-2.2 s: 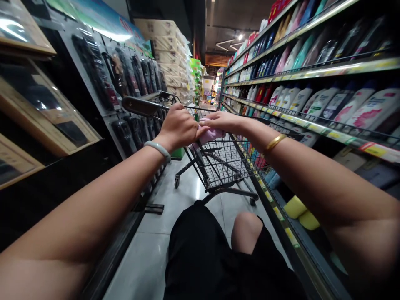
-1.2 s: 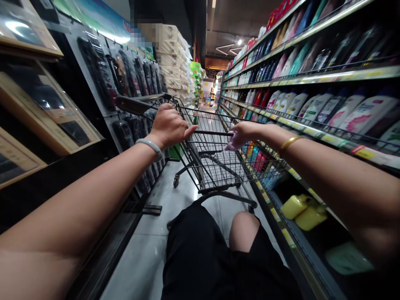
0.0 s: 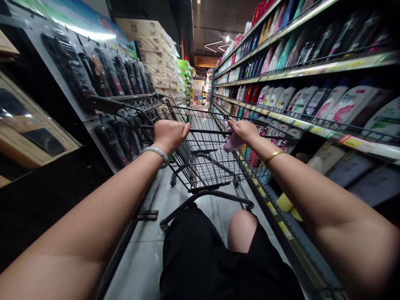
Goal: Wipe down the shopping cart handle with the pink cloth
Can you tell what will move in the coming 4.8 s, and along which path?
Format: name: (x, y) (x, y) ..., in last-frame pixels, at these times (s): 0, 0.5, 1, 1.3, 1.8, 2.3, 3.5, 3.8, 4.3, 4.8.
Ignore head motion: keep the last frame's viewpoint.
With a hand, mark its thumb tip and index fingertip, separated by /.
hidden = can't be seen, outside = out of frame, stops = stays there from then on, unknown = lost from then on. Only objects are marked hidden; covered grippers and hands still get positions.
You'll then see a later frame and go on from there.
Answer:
black wire shopping cart: (205, 155) (204, 155) (200, 156) (198, 157) (202, 154) (208, 152) (204, 153) (200, 154) (202, 149) (207, 147)
pink cloth: (232, 141) (219, 135) (223, 145) (207, 144) (251, 146) (252, 148) (213, 138) (212, 141) (205, 157) (201, 172)
left hand: (190, 124)/(181, 134) (187, 124)/(181, 135) (186, 125)/(180, 137) (185, 126)/(179, 136) (182, 123)/(175, 134) (189, 122)/(184, 127) (200, 126)/(198, 134) (200, 127)/(199, 134) (202, 127)/(202, 135) (202, 126)/(203, 133)
right hand: (225, 122)/(230, 134) (209, 111)/(214, 125) (200, 128)/(207, 126) (193, 132)/(200, 136) (241, 128)/(247, 139) (246, 128)/(251, 139) (193, 152)/(195, 148) (205, 158)/(201, 147) (203, 158)/(200, 154) (202, 176)/(199, 175)

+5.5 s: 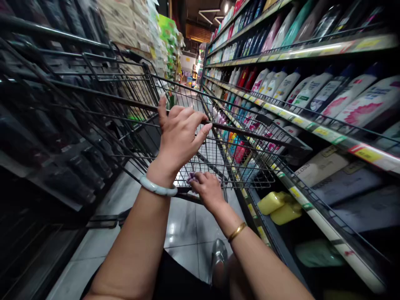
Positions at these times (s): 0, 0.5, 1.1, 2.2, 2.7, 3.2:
black wire shopping cart: (194, 154) (195, 145) (194, 145) (201, 145) (209, 142) (210, 143)
pink cloth: (195, 178) (197, 166) (233, 146) (216, 150) (226, 145) (251, 143)
left hand: (212, 124)/(207, 123) (201, 115)/(195, 126) (217, 131)/(217, 122) (211, 120)/(202, 126) (216, 125)/(214, 121) (218, 124)/(212, 132)
right hand: (193, 183)/(190, 181) (192, 172)/(192, 172) (226, 151)/(222, 146) (222, 157)/(217, 151) (227, 153)/(223, 145) (245, 150)/(242, 143)

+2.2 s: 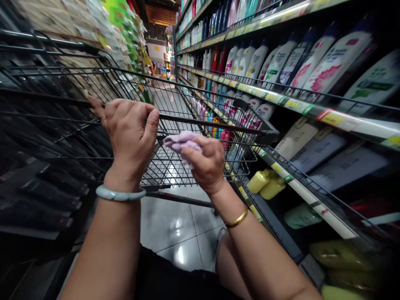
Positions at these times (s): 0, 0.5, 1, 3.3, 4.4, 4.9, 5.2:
black wire shopping cart: (159, 142) (166, 136) (167, 138) (79, 161) (127, 151) (139, 141) (140, 139)
pink cloth: (182, 143) (191, 136) (215, 129) (184, 183) (223, 166) (226, 139) (236, 126)
left hand: (160, 110)/(157, 119) (167, 115)/(168, 111) (168, 114)/(169, 124) (153, 148)/(151, 155) (158, 126)/(150, 142) (159, 129)/(149, 138) (147, 131)/(140, 138)
right hand: (191, 150)/(184, 145) (195, 145)/(188, 136) (209, 138)/(206, 131) (161, 204)/(174, 199) (215, 150)/(223, 152) (224, 144)/(223, 143) (239, 133)/(233, 124)

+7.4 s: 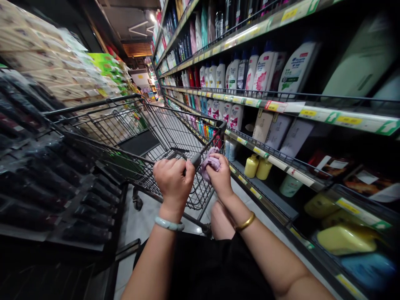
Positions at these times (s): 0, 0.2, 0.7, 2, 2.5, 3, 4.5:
pink cloth: (211, 163) (200, 186) (204, 163) (220, 141) (203, 150) (194, 158) (190, 179)
left hand: (187, 161)/(184, 177) (189, 161)/(183, 179) (184, 169)/(174, 186) (160, 172)/(162, 169) (185, 163)/(174, 176) (182, 163)/(170, 175) (179, 161)/(170, 174)
right hand: (206, 170)/(206, 162) (194, 185)/(195, 175) (202, 167)/(203, 158) (213, 148)/(213, 138) (204, 152)/(202, 143) (194, 162)/(196, 153) (185, 186)/(187, 177)

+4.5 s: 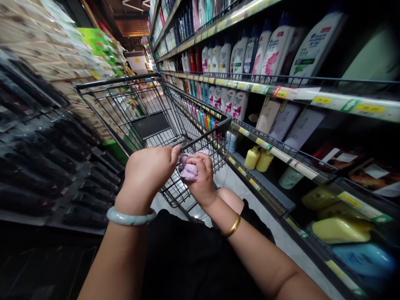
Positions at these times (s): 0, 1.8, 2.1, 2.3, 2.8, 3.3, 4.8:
black wire shopping cart: (164, 140) (173, 138) (178, 134) (181, 131) (187, 129) (183, 133) (169, 143)
pink cloth: (189, 167) (212, 151) (214, 147) (219, 150) (222, 146) (220, 147) (207, 150)
left hand: (178, 149)/(169, 163) (179, 159)/(160, 164) unknown
right hand: (184, 175)/(187, 166) (214, 152)/(217, 147) (218, 147)/(222, 142) (223, 147)/(226, 143) (224, 145)/(227, 140) (222, 146)/(225, 141) (208, 146)/(211, 145)

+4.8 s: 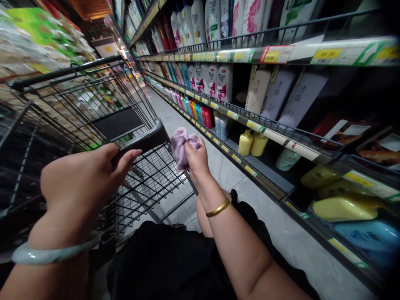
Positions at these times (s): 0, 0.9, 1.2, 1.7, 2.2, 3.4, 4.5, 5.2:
black wire shopping cart: (109, 150) (115, 143) (106, 142) (103, 143) (109, 143) (106, 148) (130, 133) (132, 132)
pink cloth: (182, 147) (181, 151) (168, 143) (159, 136) (169, 157) (184, 151) (191, 148) (171, 150)
left hand: (135, 151)/(110, 171) (163, 133)/(141, 147) (151, 137)/(128, 154) (147, 138)/(125, 156) (147, 135)/(127, 152) (175, 116)/(159, 130) (200, 99)/(188, 106) (167, 112)/(158, 133)
right hand: (182, 141)/(188, 139) (177, 147)/(183, 143) (165, 146)/(170, 138) (156, 140)/(159, 130) (166, 156)/(165, 151) (184, 149)/(186, 144) (190, 151)/(194, 138) (173, 157)/(172, 143)

